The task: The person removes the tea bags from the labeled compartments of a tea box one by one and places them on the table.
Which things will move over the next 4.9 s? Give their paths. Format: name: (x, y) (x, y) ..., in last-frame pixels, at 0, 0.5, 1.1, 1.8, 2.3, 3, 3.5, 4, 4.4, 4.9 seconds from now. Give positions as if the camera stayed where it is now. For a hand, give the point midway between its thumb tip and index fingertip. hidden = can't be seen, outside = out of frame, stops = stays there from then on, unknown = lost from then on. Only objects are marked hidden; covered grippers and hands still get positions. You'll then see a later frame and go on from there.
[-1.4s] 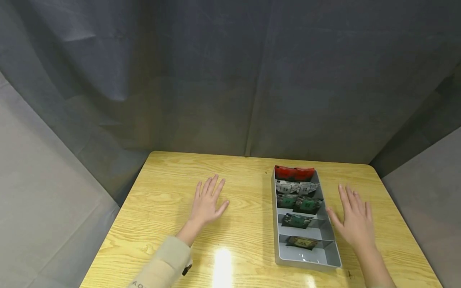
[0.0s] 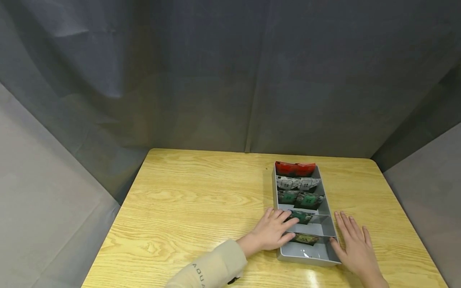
yellow-label tea bag: (305, 239) (305, 239) (307, 239) (308, 238) (306, 227) (264, 189) (252, 186) (251, 191) (252, 197) (253, 200)
left hand: (302, 225) (309, 228) (308, 229) (308, 229) (301, 213) (262, 182) (253, 178) (253, 181) (253, 185) (253, 189)

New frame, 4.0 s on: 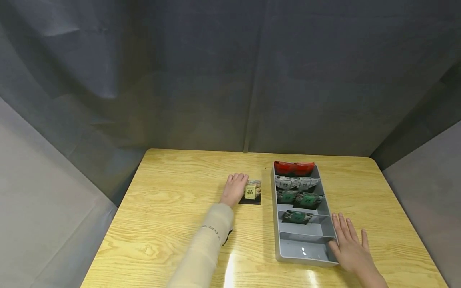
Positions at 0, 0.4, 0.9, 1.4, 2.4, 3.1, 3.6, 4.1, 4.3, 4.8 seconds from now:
yellow-label tea bag: (250, 192) (250, 197) (252, 201) stops
left hand: (252, 181) (252, 185) (252, 189) (253, 192) (265, 183) (293, 202) (305, 212) stops

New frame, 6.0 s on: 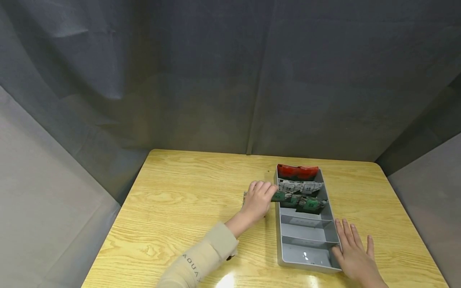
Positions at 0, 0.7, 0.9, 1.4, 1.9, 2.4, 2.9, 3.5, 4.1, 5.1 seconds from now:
teal-label tea bag: (278, 196) (240, 194) (234, 197) (230, 202) stops
left hand: (277, 189) (242, 186) (238, 188) (236, 190) (236, 190) (235, 190) (234, 190) (262, 183) (288, 191) (299, 195)

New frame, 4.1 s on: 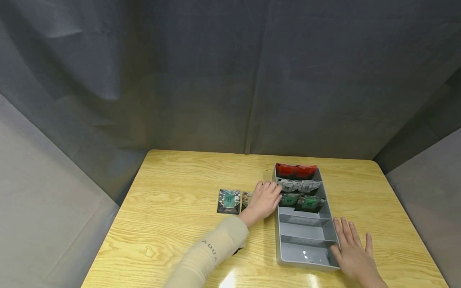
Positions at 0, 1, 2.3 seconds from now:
green-label tea bag: (290, 200) (294, 200) (292, 186)
left hand: (287, 190) (297, 194) (289, 182)

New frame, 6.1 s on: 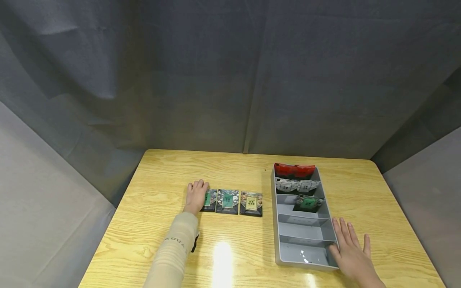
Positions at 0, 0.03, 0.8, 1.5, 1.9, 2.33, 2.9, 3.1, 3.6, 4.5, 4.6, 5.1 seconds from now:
green-label tea bag: (308, 203) (308, 203) (308, 203) (308, 203) (308, 203) (308, 203) (313, 206) (313, 206) (310, 206) (280, 186) (275, 186) (236, 183)
left hand: (214, 187) (214, 187) (245, 182) (293, 190) (307, 195) (311, 196) (311, 201) (311, 202) (307, 196) (276, 177) (270, 176) (233, 174)

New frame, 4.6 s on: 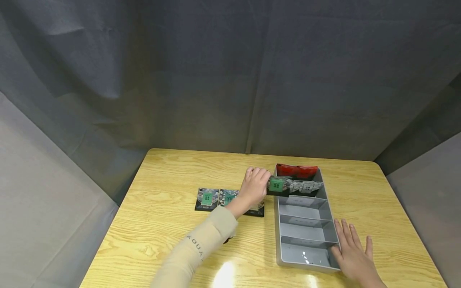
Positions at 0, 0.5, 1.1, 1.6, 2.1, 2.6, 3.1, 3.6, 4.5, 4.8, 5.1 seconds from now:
green-label tea bag: (277, 186) (238, 182) (197, 187) (182, 193) (184, 197) stops
left hand: (272, 176) (235, 174) (197, 178) (185, 183) (187, 183) (188, 184) (188, 186) (187, 186) (218, 173) (240, 171) (261, 172)

